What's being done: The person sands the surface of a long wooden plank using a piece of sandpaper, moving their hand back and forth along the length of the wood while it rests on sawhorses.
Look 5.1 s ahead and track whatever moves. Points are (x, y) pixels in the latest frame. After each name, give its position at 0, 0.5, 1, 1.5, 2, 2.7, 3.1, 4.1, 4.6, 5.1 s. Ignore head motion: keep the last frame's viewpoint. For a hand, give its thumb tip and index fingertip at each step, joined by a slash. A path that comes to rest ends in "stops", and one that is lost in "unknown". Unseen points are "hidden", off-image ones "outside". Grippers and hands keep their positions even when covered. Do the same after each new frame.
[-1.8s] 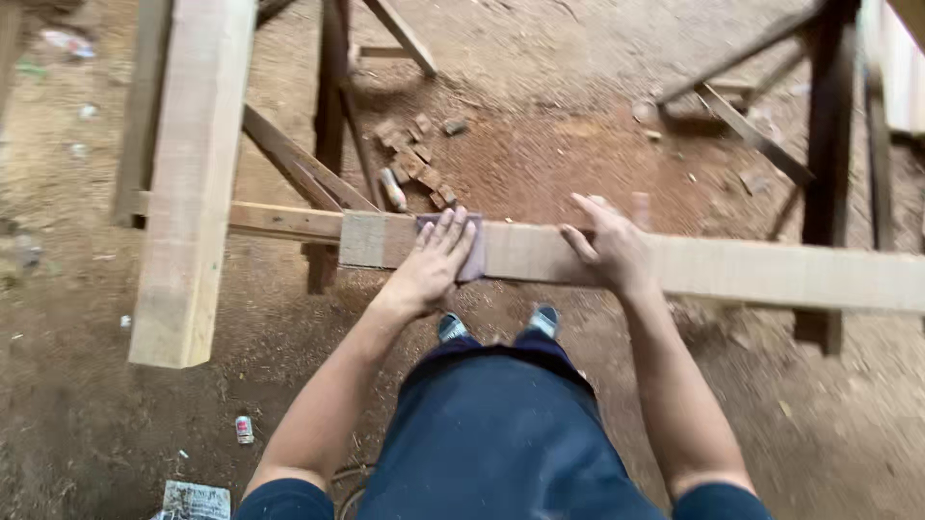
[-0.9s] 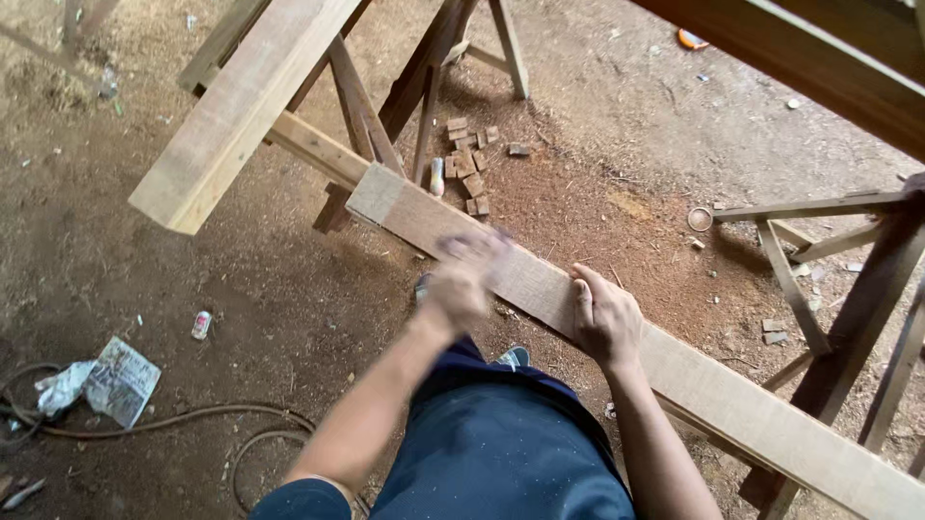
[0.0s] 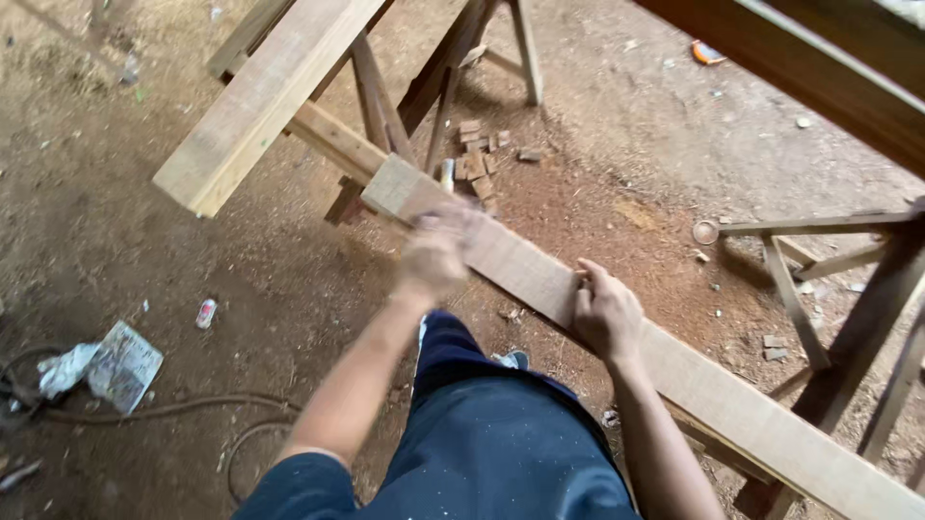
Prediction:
purple-brown sandpaper piece: (449, 228) (411, 218) (380, 198) (413, 212) (466, 242) (388, 167) (391, 177) (444, 239) (467, 255) (402, 206)
left hand: (471, 245)/(483, 216) (447, 229)/(452, 198) (417, 203)/(413, 177) (432, 231)/(447, 202) (462, 244)/(481, 219) (410, 179)/(416, 189) (408, 180)/(419, 184) (435, 233)/(447, 196) (459, 257)/(470, 232) (434, 220)/(443, 192)
right hand: (587, 276)/(585, 255) (582, 273)/(591, 260) (554, 266)/(556, 252) (559, 268)/(582, 257) (555, 259)/(567, 255) (553, 263)/(560, 263) (554, 266)/(563, 262) (555, 264)/(563, 267) (564, 264)/(570, 267) (556, 264)/(564, 266)

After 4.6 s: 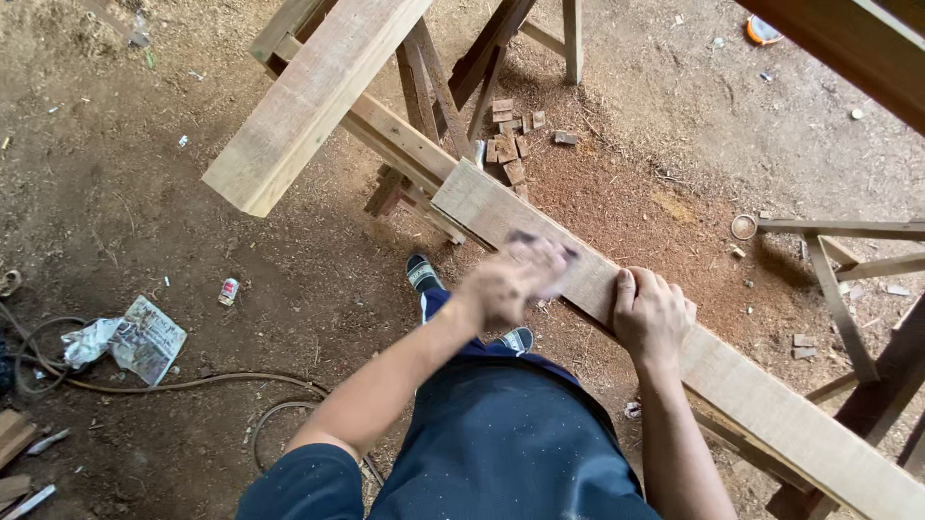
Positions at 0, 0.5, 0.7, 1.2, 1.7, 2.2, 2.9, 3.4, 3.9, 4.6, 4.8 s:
purple-brown sandpaper piece: (541, 264) (465, 206) (547, 270) (520, 257) (458, 203) (519, 243) (495, 197) (478, 199) (473, 180) (470, 206) (460, 201)
left hand: (531, 266)/(541, 239) (497, 222)/(509, 192) (535, 269)/(551, 249) (499, 237)/(497, 219) (469, 211)/(480, 182) (499, 223)/(506, 187) (495, 206)/(504, 194) (489, 218)/(499, 181) (473, 209)/(503, 184) (467, 205)/(477, 172) (470, 217)/(477, 185)

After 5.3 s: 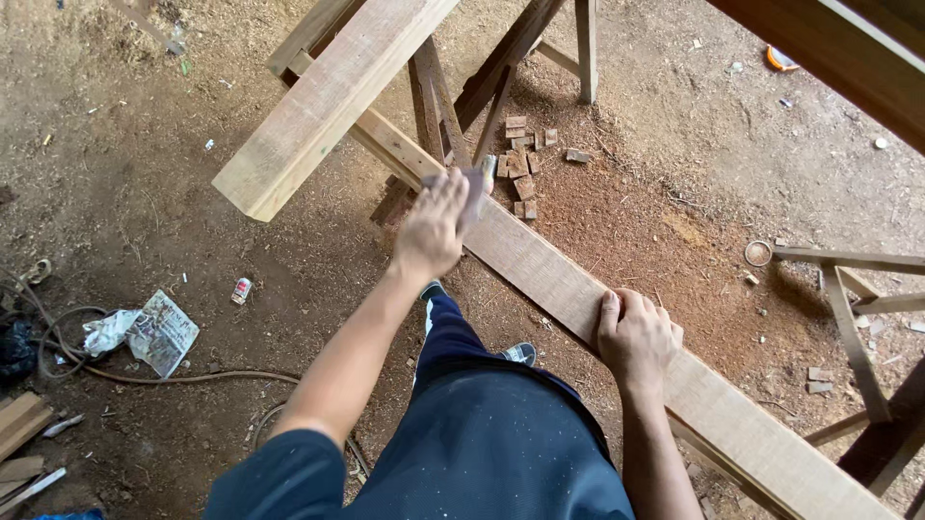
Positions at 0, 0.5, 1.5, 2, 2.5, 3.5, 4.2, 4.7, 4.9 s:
purple-brown sandpaper piece: (455, 198) (504, 236) (568, 290) (514, 247) (569, 297) (590, 301) (538, 285) (651, 354) (602, 307)
left hand: (465, 219)/(467, 183) (500, 247)/(509, 217) (539, 293)/(563, 264) (499, 264)/(528, 237) (550, 328)/(588, 282) (489, 195)/(491, 185) (500, 198)/(508, 188) (502, 207)/(502, 190) (502, 204)/(501, 193)
right hand: (612, 292)/(617, 292) (612, 290)/(615, 292) (620, 289)/(621, 289) (639, 291)/(645, 281) (608, 313)/(654, 282) (559, 295)/(587, 266) (520, 294)/(532, 258) (616, 336)/(635, 310) (578, 307)/(595, 272)

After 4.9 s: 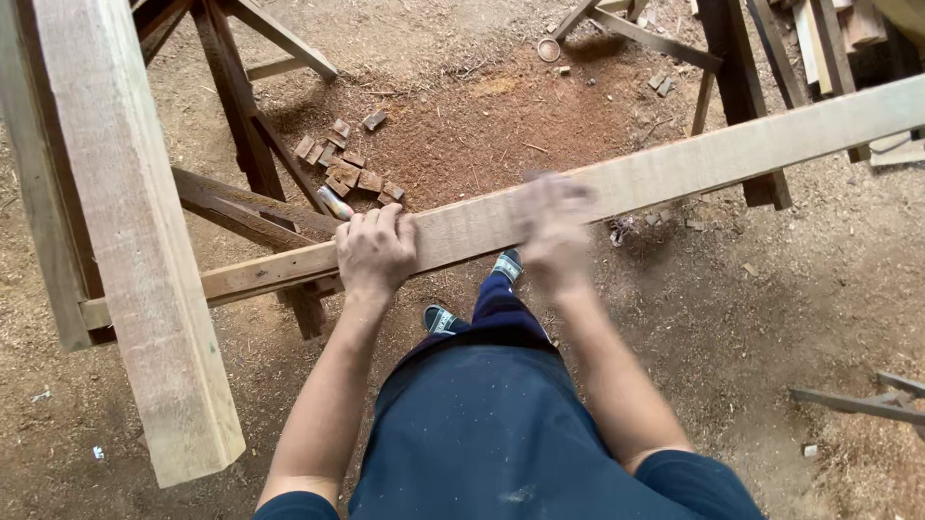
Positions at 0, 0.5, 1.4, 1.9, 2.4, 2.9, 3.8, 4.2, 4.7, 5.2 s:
purple-brown sandpaper piece: (554, 204) (502, 206) (515, 201) (503, 204) (561, 197) (624, 194) (550, 216) (496, 241) (517, 221) (431, 232)
left hand: (406, 216)/(393, 208) (391, 209)/(386, 196) (386, 201)/(385, 196) (378, 202)/(381, 210) (381, 202)/(382, 215) (387, 202)/(381, 219) (389, 202)/(383, 225) (366, 197)/(361, 210) (359, 192)/(365, 211) (336, 186)/(355, 199)
right hand: (538, 222)/(523, 187) (485, 227)/(484, 189) (491, 228)/(490, 193) (479, 229)/(478, 194) (539, 215)/(530, 186) (583, 209)/(582, 175) (523, 228)/(514, 213) (490, 260)/(476, 238) (495, 239)/(481, 221) (426, 272)/(409, 244)

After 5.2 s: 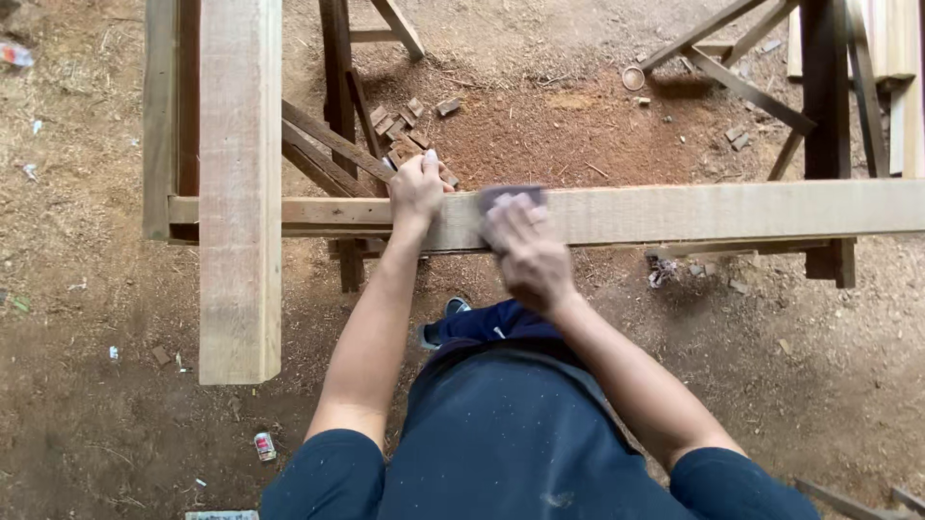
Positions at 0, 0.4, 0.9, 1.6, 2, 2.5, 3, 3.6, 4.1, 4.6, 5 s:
purple-brown sandpaper piece: (512, 212) (498, 211) (520, 195) (637, 192) (627, 200) (599, 206) (653, 219) (644, 225) (683, 249) (683, 236) (538, 242)
left hand: (429, 152)/(440, 169) (423, 149)/(439, 166) (421, 155)/(437, 169) (575, 309)/(579, 260) (560, 290)/(553, 243) (533, 262)/(504, 213) (490, 205)/(467, 182) (483, 195)/(466, 199) (482, 200)/(466, 203) (507, 208)/(492, 188) (499, 191)/(500, 175)
right hand: (497, 249)/(489, 218) (484, 255)/(471, 229) (488, 233)/(481, 209) (618, 219)/(627, 189) (600, 222)/(632, 176) (570, 224)/(572, 184) (611, 236)/(629, 196) (600, 233)/(621, 201) (647, 257)/(657, 223) (643, 246)/(669, 214) (530, 283)/(526, 237)

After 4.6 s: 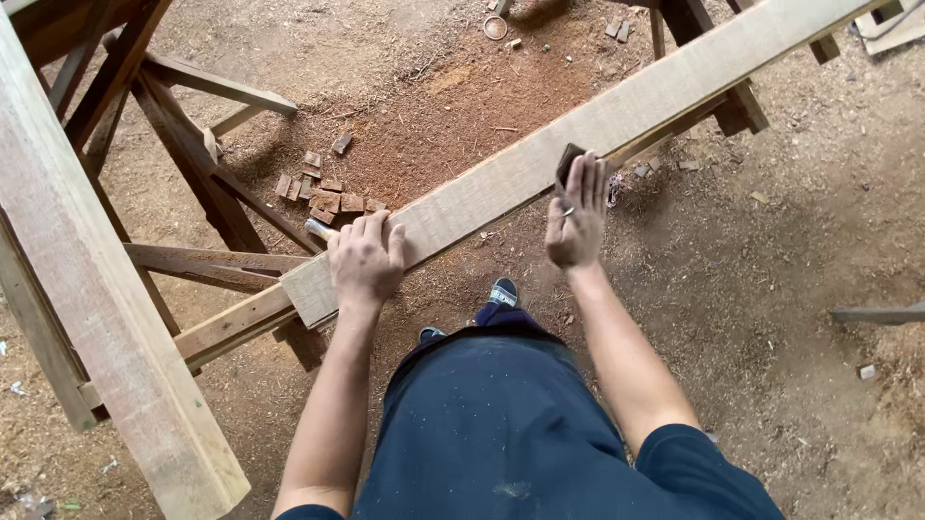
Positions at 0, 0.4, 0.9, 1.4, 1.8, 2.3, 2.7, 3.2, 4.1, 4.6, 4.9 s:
purple-brown sandpaper piece: (575, 172) (444, 243) (457, 232) (467, 195) (560, 148) (520, 168) (547, 175) (490, 205) (606, 143) (650, 111) (500, 213)
left hand: (399, 226)/(382, 212) (381, 215)/(378, 199) (395, 210)/(392, 201) (393, 204)/(388, 202) (388, 207)/(390, 208) (377, 199)/(375, 203) (391, 214)/(388, 218) (384, 210)/(383, 209) (385, 216)/(383, 218) (381, 215)/(346, 198) (468, 236)/(427, 191)
right hand: (545, 199)/(551, 159) (455, 284)/(429, 244) (471, 253)/(446, 220) (477, 217)/(458, 185) (522, 183)/(519, 146) (495, 209)/(473, 173) (534, 208)/(504, 177) (496, 242)/(466, 209) (583, 160)/(577, 145) (611, 130)/(606, 124) (514, 228)/(489, 205)

